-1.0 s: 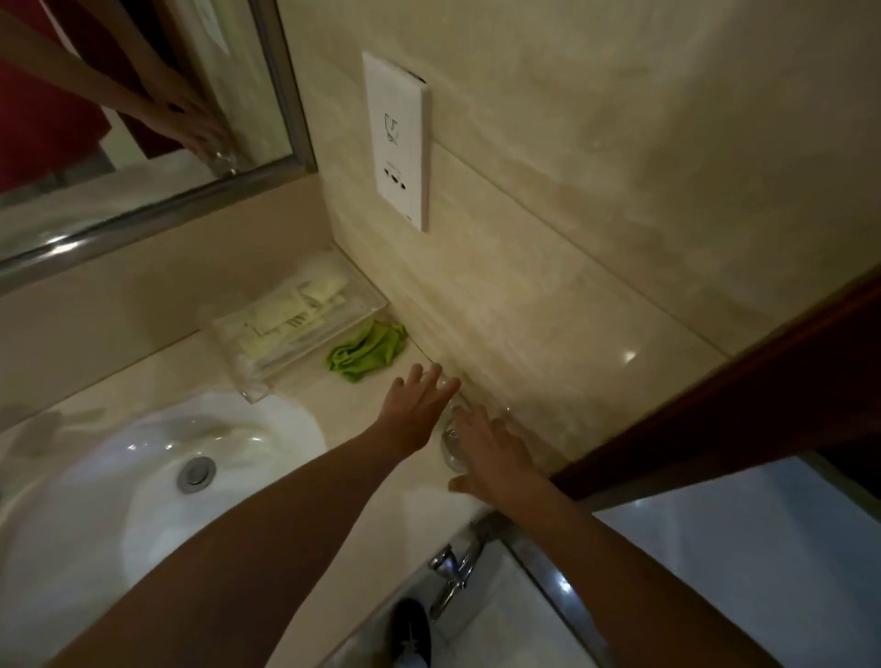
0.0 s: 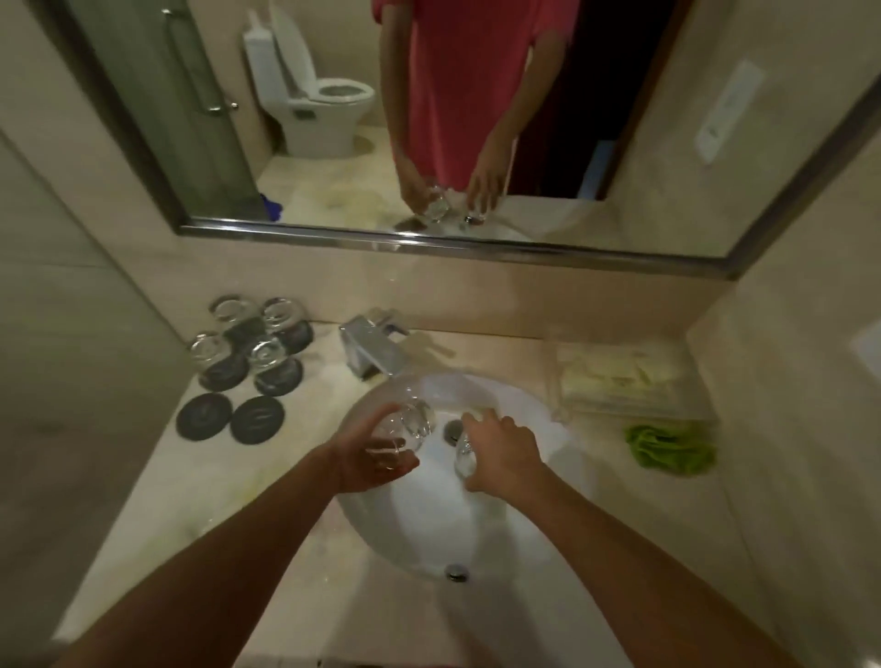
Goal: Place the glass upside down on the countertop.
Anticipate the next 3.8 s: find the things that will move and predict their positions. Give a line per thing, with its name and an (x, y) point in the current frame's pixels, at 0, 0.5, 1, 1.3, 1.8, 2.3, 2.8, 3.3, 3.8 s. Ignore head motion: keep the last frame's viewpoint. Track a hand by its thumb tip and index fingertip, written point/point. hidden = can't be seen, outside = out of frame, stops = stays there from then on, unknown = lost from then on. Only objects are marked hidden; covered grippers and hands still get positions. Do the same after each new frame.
clear drinking glass: (402, 428) (213, 417) (171, 403) (183, 408) stops
clear drinking glass: (471, 453) (307, 438) (276, 416) (274, 410) (248, 407) (229, 399) (229, 399) (240, 413) (241, 413)
left hand: (412, 408)/(412, 441) (217, 412)/(231, 408) (202, 413)/(165, 385) (206, 423)/(175, 387) (207, 420)/(176, 382) (207, 419)/(176, 381) (203, 430)/(160, 386) (199, 437)/(164, 399) (194, 430)/(156, 401)
right hand: (466, 480)/(465, 426) (301, 461)/(308, 410) (265, 436)/(282, 393) (260, 429)/(281, 389) (227, 387)/(269, 404) (212, 385)/(226, 408) (202, 416)/(237, 378) (224, 437)/(244, 392) (219, 446)/(246, 391)

